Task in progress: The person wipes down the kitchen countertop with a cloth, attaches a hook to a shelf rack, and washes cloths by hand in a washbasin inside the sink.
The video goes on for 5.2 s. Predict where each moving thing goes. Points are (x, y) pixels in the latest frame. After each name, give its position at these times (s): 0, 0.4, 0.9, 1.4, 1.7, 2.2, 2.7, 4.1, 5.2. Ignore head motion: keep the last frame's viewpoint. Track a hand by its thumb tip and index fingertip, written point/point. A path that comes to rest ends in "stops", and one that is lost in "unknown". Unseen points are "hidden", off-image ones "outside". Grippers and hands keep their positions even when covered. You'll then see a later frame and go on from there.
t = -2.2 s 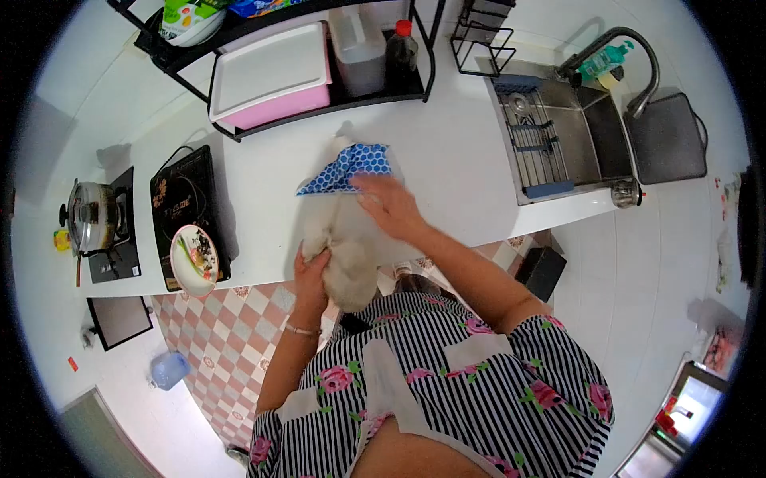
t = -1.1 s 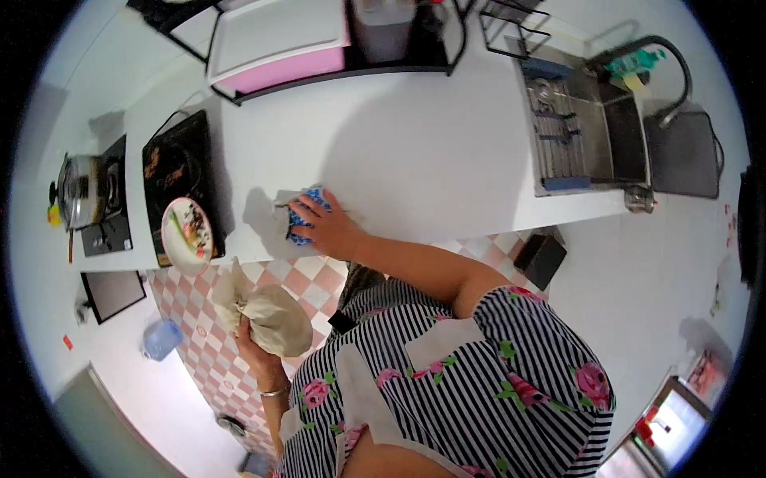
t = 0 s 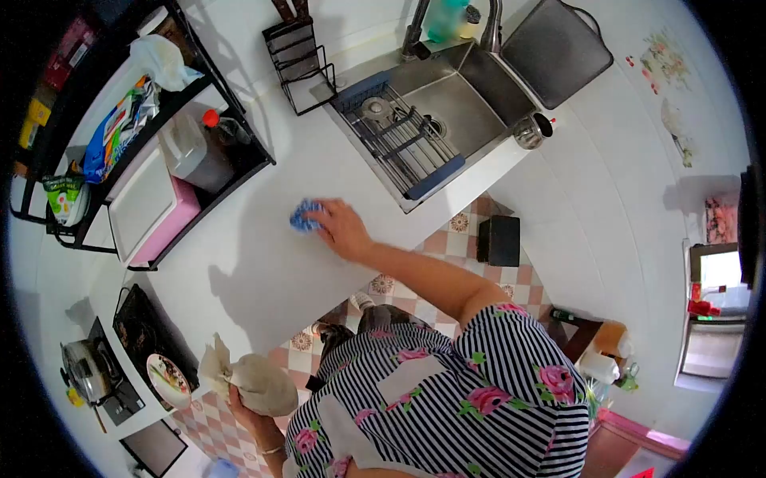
blue patterned cloth: (306, 215) (302, 245) (293, 316) (242, 385) (260, 326) (258, 325) (205, 350) (328, 273) (274, 369)
beige cloth: (254, 380) (263, 391) (257, 419) (233, 394) (258, 341) (252, 339) (201, 363) (312, 289) (272, 375)
black induction cooktop: (151, 338) (151, 338) (151, 338) (151, 338) (151, 338) (162, 345) (162, 353) (227, 297) (225, 294)
pink-rimmed plate with food scraps: (168, 380) (168, 380) (168, 380) (168, 380) (168, 380) (185, 367) (188, 383) (257, 330) (255, 331)
left hand: (230, 384)/(234, 370) (247, 395)/(248, 379) (241, 420)/(236, 412) (239, 396)/(225, 383) (211, 424)/(210, 414) (151, 395)/(152, 392) (160, 398)/(157, 395) (198, 363)/(201, 351) (249, 425)/(257, 414)
right hand: (322, 231)/(310, 215) (311, 269)/(298, 251) (308, 328)/(290, 320) (240, 405)/(240, 384) (260, 345)/(255, 325) (250, 339)/(248, 324) (201, 365)/(203, 362) (314, 283)/(315, 278) (286, 380)/(272, 358)

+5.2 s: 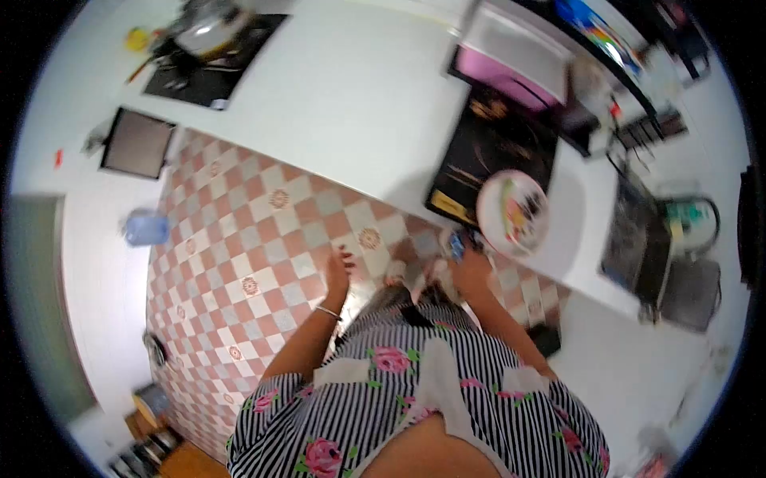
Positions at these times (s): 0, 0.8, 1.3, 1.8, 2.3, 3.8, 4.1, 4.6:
blue patterned cloth: (457, 244) (368, 201) (397, 240) (517, 350) (575, 402) (649, 352) (648, 355) (656, 360)
beige cloth: (446, 245) (365, 189) (388, 265) (568, 334) (593, 391) (661, 342) (659, 346) (664, 357)
left hand: (335, 247)/(346, 246) (316, 274)/(325, 270) (342, 252)/(349, 254) (479, 288)/(475, 291) (592, 324)/(589, 316) (657, 313)/(655, 301) stops
right hand: (454, 262)/(470, 237) (367, 226)/(373, 195) (401, 265)/(399, 251) (572, 350)/(568, 332) (595, 404)/(590, 390) (654, 347)/(653, 343) (658, 351)/(655, 344) (669, 344)/(667, 339)

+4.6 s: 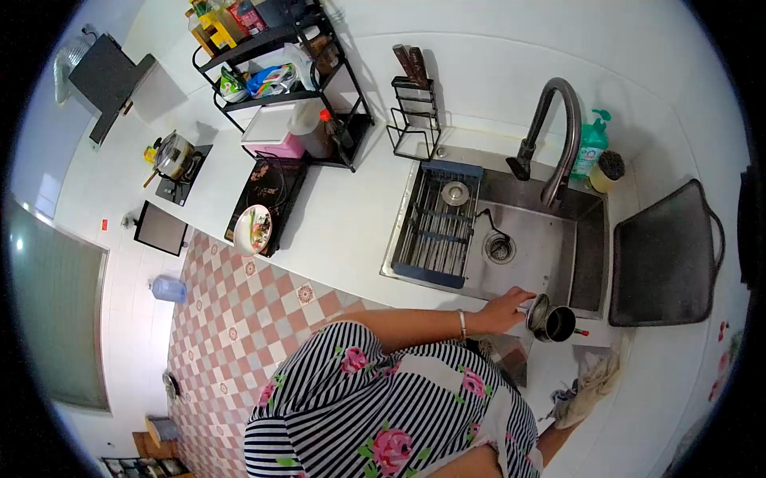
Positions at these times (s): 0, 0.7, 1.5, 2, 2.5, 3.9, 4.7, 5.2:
blue patterned cloth: (564, 396) (563, 394) (556, 405) (560, 396) hidden (561, 294) stops
beige cloth: (590, 388) (588, 389) (580, 399) (586, 389) (582, 309) (539, 301) stops
small steel oil pot with red-tipped spout: (553, 320) (548, 315) (550, 316) (544, 305) (409, 220) (387, 217) stops
black bent metal hook: (491, 222) (491, 222) (491, 222) (491, 222) (491, 222) (539, 219) (570, 235) (559, 252)
dark faucet lever: (517, 167) (517, 167) (517, 167) (517, 167) (517, 167) (517, 167) (550, 194) (552, 186)
left hand: (523, 313)/(532, 295) (522, 320)/(529, 303) (533, 317)/(533, 306) (521, 308)/(516, 311) (398, 240)/(397, 256) (380, 236)/(386, 240) (553, 203)/(549, 184) (576, 225)/(573, 221)
right hand: (597, 363)/(601, 353) (597, 395)/(598, 379) (591, 407)/(592, 391) (605, 385)/(602, 367) (585, 311)/(581, 302) (543, 242)/(540, 244) (567, 240)/(558, 249) (575, 233)/(567, 244)

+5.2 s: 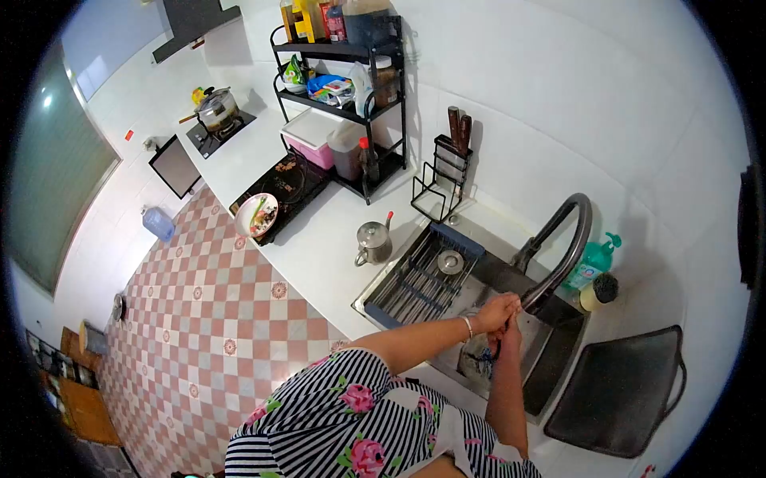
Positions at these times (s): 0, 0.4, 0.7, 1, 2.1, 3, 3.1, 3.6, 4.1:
black bent metal hook: (497, 321) (486, 330) (476, 337) (490, 337) (536, 333) (498, 291) (505, 292) (548, 325) (533, 315)
left hand: (518, 304)/(519, 301) (511, 304)/(511, 300) (502, 293)/(501, 303) (506, 296)/(505, 306) (511, 292)/(507, 302) (470, 276)/(475, 293) (477, 273)/(484, 292) (517, 304)/(511, 310) (502, 290)/(498, 300)
right hand: (515, 311)/(504, 317) (520, 296)/(511, 294) (497, 299)/(487, 297) (494, 311)/(487, 309) (539, 311)/(531, 313) (500, 316)/(495, 321) (517, 313)/(508, 317) (558, 345)/(540, 356) (538, 326)/(528, 325)

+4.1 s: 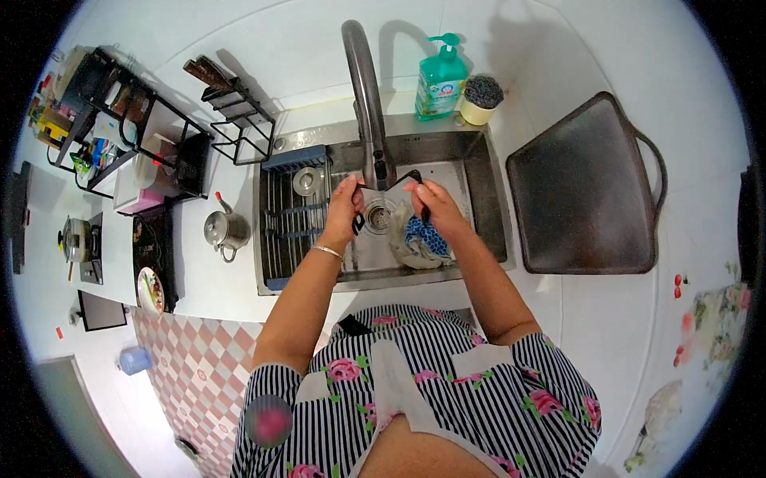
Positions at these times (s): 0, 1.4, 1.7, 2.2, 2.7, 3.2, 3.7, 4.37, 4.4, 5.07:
black bent metal hook: (397, 183) (378, 204) (370, 224) (383, 218) (383, 219) (310, 202) (341, 245) (222, 422) (220, 424) (109, 354)
left hand: (353, 177)/(358, 189) (377, 203)/(385, 215) (374, 201)/(381, 211) (378, 190)/(381, 188) (372, 178)/(380, 183) (312, 198)/(326, 207) (340, 260)/(332, 251) (207, 429)/(207, 430) (221, 429)/(219, 431) (112, 352)/(112, 352)
right hand: (419, 186)/(408, 193) (401, 175)/(393, 174) (382, 200)/(378, 195) (412, 172)/(401, 165) (392, 211)/(386, 209) (361, 123)/(344, 137) (363, 212)/(353, 211) (181, 377)/(176, 368) (179, 379)/(174, 370) (111, 351)/(113, 349)

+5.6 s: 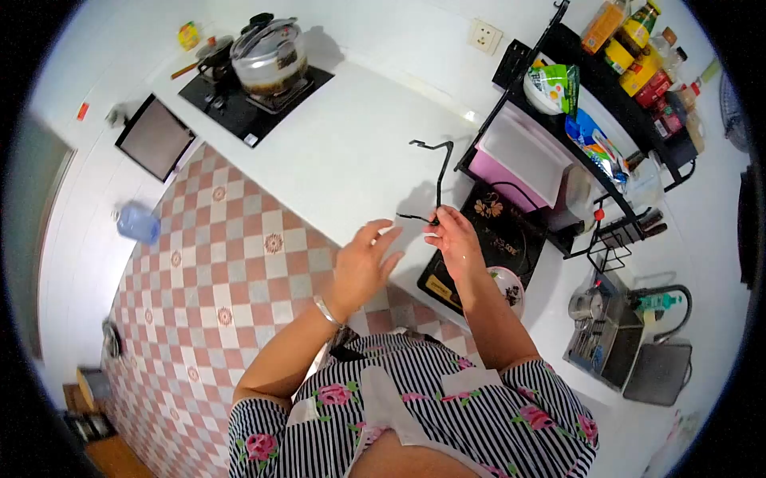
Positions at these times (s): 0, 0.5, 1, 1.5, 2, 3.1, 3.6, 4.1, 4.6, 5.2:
black bent metal hook: (440, 179) (449, 137) (467, 118) (446, 115) (466, 98) (486, 118) (489, 124) (487, 138) stops
left hand: (397, 256)/(398, 231) (432, 162)/(434, 153) (465, 124)/(463, 125) (440, 102)/(445, 106) (461, 90)/(470, 92) (496, 97)/(495, 95) (496, 103)/(497, 100) (497, 116)/(499, 108) (502, 114)/(503, 105) (505, 112)/(502, 103)
right hand: (441, 210)/(433, 214) (446, 163)/(441, 167) (457, 138)/(454, 141) (478, 132)/(463, 134) (475, 124)/(468, 124) (485, 139)/(481, 135) (490, 142)/(485, 139) (500, 162)/(490, 156) (511, 156)/(520, 148) (506, 154)/(518, 150)

